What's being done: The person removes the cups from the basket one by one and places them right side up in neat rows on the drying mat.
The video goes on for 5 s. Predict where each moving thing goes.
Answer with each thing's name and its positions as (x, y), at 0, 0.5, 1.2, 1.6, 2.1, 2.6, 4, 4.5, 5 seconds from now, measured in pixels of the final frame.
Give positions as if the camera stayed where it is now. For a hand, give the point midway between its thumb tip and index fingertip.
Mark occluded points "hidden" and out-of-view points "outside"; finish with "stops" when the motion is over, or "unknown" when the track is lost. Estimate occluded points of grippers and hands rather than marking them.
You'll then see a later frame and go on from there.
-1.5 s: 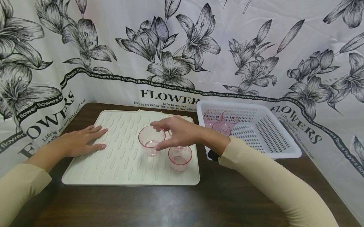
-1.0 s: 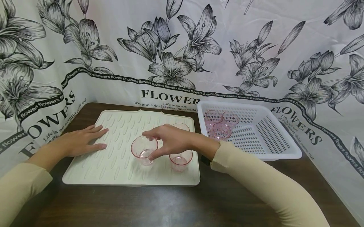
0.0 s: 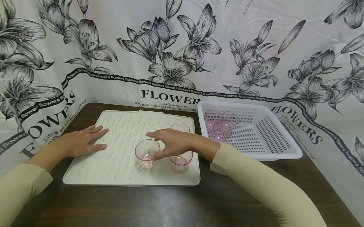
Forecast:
clear pink cup: (230, 120) (230, 120) (230, 120) (230, 120) (230, 120) (230, 119) (233, 109) (225, 105) (207, 103)
right hand: (144, 146) (173, 122) (211, 107) (221, 106) (227, 112) (226, 117) (230, 104) (222, 99) (203, 98)

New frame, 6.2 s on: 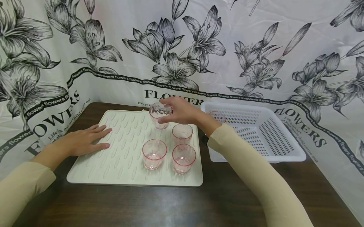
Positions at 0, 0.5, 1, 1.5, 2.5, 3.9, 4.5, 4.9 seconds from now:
clear pink cup: (161, 115) (156, 124) (153, 128) (158, 127) stops
right hand: (154, 111) (149, 119) (147, 124) (151, 117) (207, 108) (224, 130) (223, 133) (222, 133)

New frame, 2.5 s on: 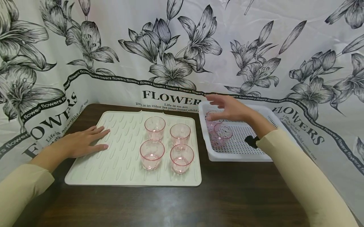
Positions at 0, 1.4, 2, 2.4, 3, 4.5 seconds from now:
clear pink cup: (222, 134) (222, 134) (223, 133) (223, 133) (224, 130) (182, 115)
right hand: (203, 107) (222, 130) (220, 132) (219, 132) (221, 127) (179, 109)

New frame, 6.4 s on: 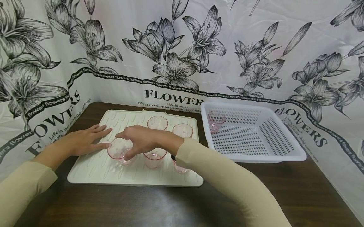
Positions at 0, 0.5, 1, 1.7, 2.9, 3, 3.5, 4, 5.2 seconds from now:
clear pink cup: (216, 121) (216, 121) (216, 121) (216, 121) (216, 121) (216, 121) (218, 122) (220, 117) (187, 100)
right hand: (114, 147) (118, 134) (158, 104) (202, 104) (213, 117) (212, 118) (214, 118) (216, 111) (185, 92)

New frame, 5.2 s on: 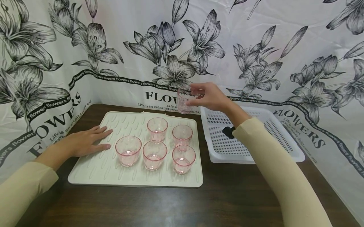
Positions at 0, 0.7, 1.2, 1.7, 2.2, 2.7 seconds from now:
clear pink cup: (187, 101) (150, 105) (135, 118) (128, 123) (127, 126) (132, 125)
right hand: (184, 94) (146, 100) (129, 113) (123, 119) (122, 122) (126, 121)

